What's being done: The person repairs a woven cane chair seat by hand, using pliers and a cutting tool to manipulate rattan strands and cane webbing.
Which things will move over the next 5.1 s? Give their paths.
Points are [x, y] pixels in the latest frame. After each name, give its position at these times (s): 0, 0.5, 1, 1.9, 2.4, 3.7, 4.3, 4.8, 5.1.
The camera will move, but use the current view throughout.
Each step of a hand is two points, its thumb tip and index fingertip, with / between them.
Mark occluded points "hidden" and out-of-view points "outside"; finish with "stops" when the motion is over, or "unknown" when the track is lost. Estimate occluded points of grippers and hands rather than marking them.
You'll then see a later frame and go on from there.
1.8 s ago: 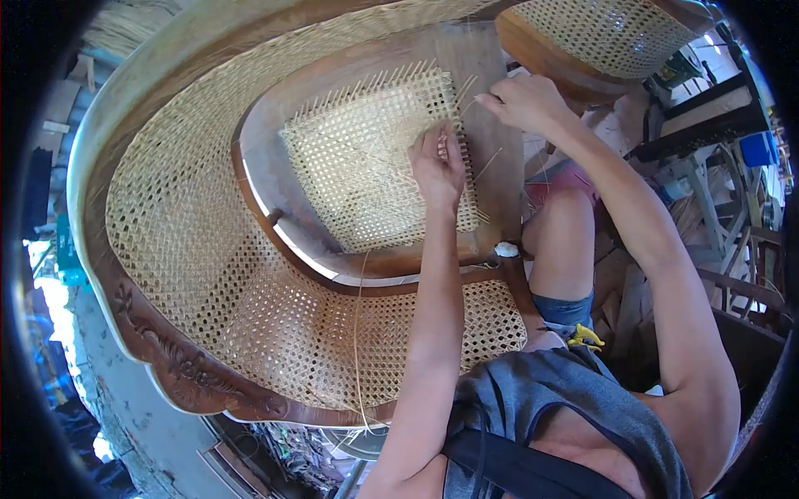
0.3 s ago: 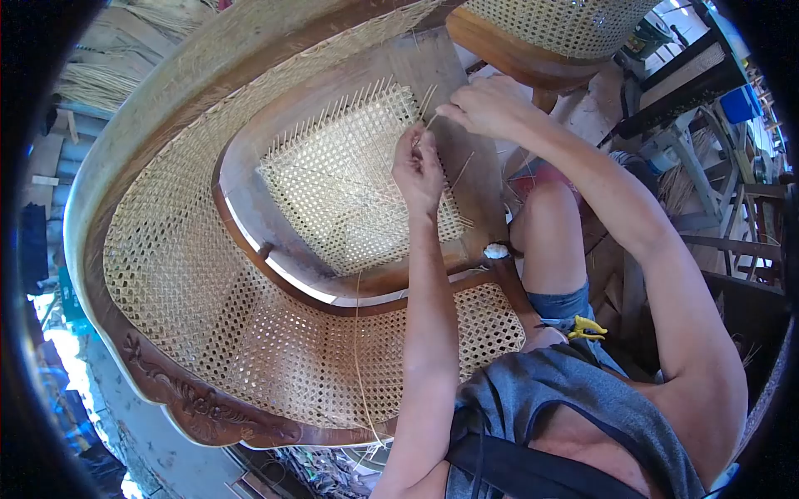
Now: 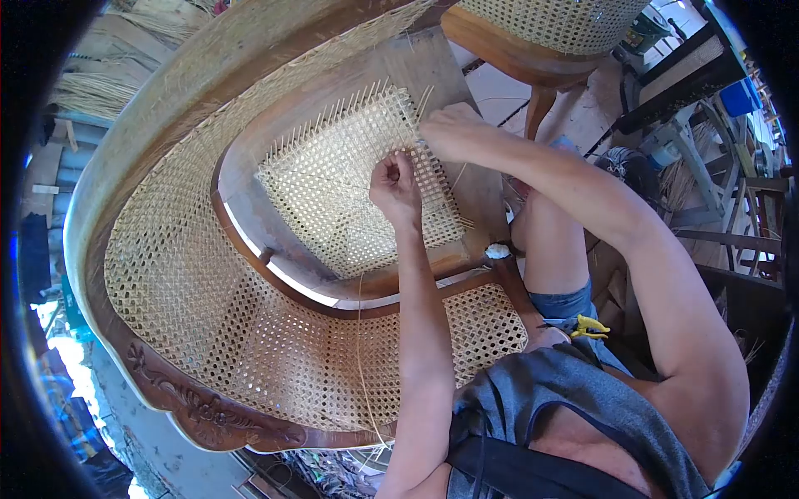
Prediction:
left hand: [400, 152]/[404, 157] [411, 152]/[408, 151] [416, 132]/[415, 127] [403, 145]/[409, 148] [409, 147]/[410, 150] [406, 143]/[405, 143] [407, 145]/[406, 141] [402, 147]/[401, 144] [404, 147]/[401, 146]
right hand: [440, 139]/[441, 139] [422, 144]/[433, 140] [436, 118]/[452, 119] [439, 132]/[438, 132] [431, 129]/[430, 125] [428, 131]/[435, 128] [434, 141]/[441, 134] [431, 134]/[440, 132] [431, 133]/[433, 129]

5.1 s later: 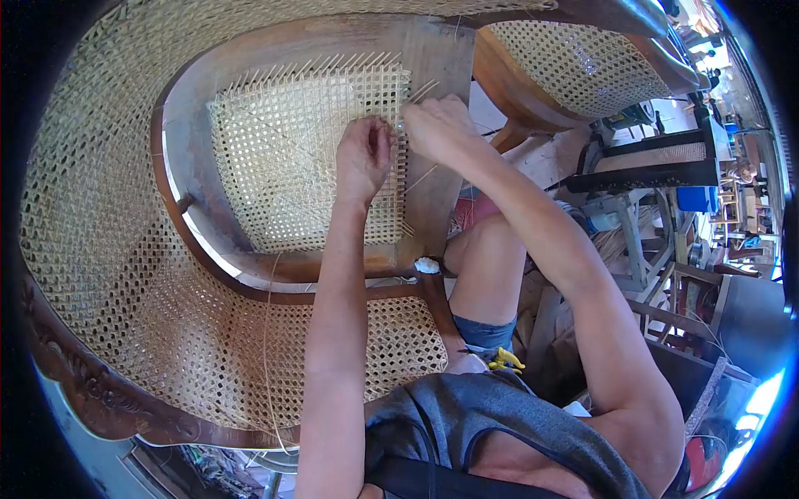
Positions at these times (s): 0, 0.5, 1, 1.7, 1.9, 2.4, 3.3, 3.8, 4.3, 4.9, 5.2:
yellow-handled pliers: [503, 361] [503, 361] [503, 361] [484, 354] [479, 352] [635, 249] [373, 294] [333, 270] [324, 294] [449, 293] [464, 310]
small metal knife: hidden hidden hidden [282, 260] [240, 267] [236, 273] [253, 253] [264, 255] [261, 258] stops
long rattan strand: [265, 353] [265, 353] [265, 353] [265, 353] hidden hidden [288, 378] [304, 394] hidden hidden hidden
left hand: [383, 130]/[379, 128] [391, 133]/[391, 127] [396, 157]/[383, 141] [303, 248]/[312, 240] [261, 250]/[268, 246] [250, 257]/[256, 251] [263, 254]/[271, 260] [273, 258]/[273, 258] [278, 260]/[281, 260] [273, 261]/[273, 262] [275, 261]/[275, 262]
right hand: [418, 127]/[420, 124] [412, 124]/[420, 125] [440, 109]/[459, 120] [489, 379]/[482, 355] [495, 375]/[485, 353] [642, 270]/[649, 196] [360, 314]/[351, 302] [314, 276]/[308, 266] [280, 294]/[288, 277] [444, 313]/[445, 296] [487, 360]/[496, 340]

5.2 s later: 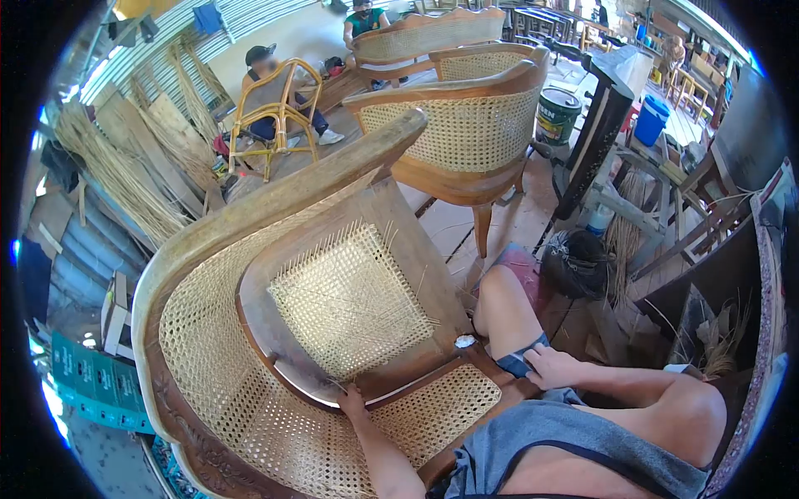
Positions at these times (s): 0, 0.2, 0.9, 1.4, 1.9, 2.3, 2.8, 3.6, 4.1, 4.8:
yellow-handled pliers: [488, 348] [501, 352] [542, 365] stops
small metal knife: [341, 388] [341, 387] [337, 387] [339, 385] [341, 384] [346, 382] [341, 389] [344, 387] [344, 387] [404, 295]
long rattan strand: hidden hidden hidden hidden [400, 480] [411, 487] [415, 488] [420, 490] [413, 490] [395, 490]
left hand: [352, 384]/[353, 385] [353, 383]/[352, 385] [350, 383]/[348, 382] [346, 379]/[349, 378] [350, 381]/[355, 381] [353, 380]/[356, 377] [347, 385]/[351, 385] [349, 383]/[352, 384] [349, 384]/[349, 385] [393, 344]/[391, 338]
right hand: [528, 374]/[529, 357] [527, 374]/[523, 355] [504, 66]/[507, 57] [412, 212]/[415, 211] [355, 375]/[346, 375] [358, 374]/[350, 375] [359, 376]/[349, 375] [350, 375]/[347, 373] [351, 376]/[348, 372] [387, 295]/[389, 300]

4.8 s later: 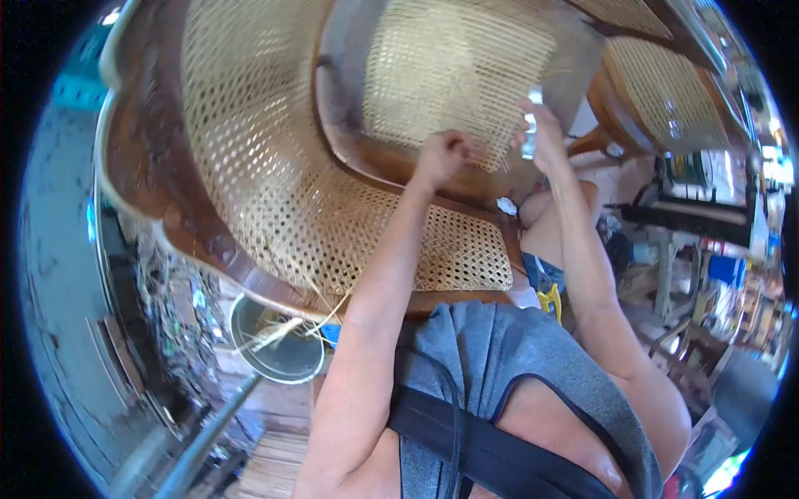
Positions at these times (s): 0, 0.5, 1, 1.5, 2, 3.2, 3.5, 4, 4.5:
small metal knife: [532, 122] [553, 111] [475, 96] [406, 139] hidden [417, 164] [411, 168] [415, 179] hidden
long rattan strand: [341, 303] [443, 167] [445, 102] [387, 136] [384, 139] [397, 143] hidden hidden hidden
left hand: [469, 149]/[471, 142] [471, 143]/[473, 141] [442, 100]/[438, 95] [383, 137]/[379, 136] [383, 142]/[379, 142] [389, 140]/[382, 137] stops
right hand: [519, 106]/[511, 111] [535, 109]/[529, 116] [457, 97]/[456, 107] [415, 141]/[418, 140] [401, 131]/[405, 133] [409, 156]/[413, 162] [399, 153]/[406, 158] stops

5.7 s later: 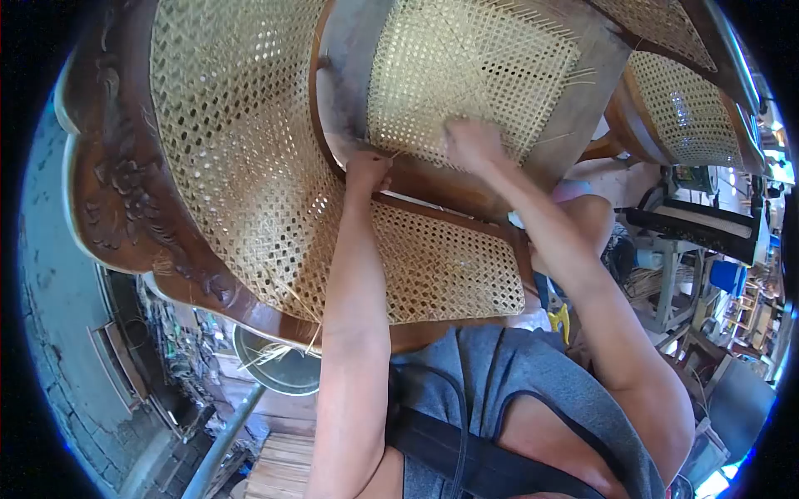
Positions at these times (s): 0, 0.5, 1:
small metal knife: hidden [444, 125] [436, 168]
long rattan strand: [392, 157] [422, 138] [400, 151]
left hand: [389, 162]/[386, 167] [418, 133]/[422, 131] [392, 146]/[387, 148]
right hand: [452, 140]/[453, 136] [438, 137]/[452, 133] [424, 157]/[429, 154]

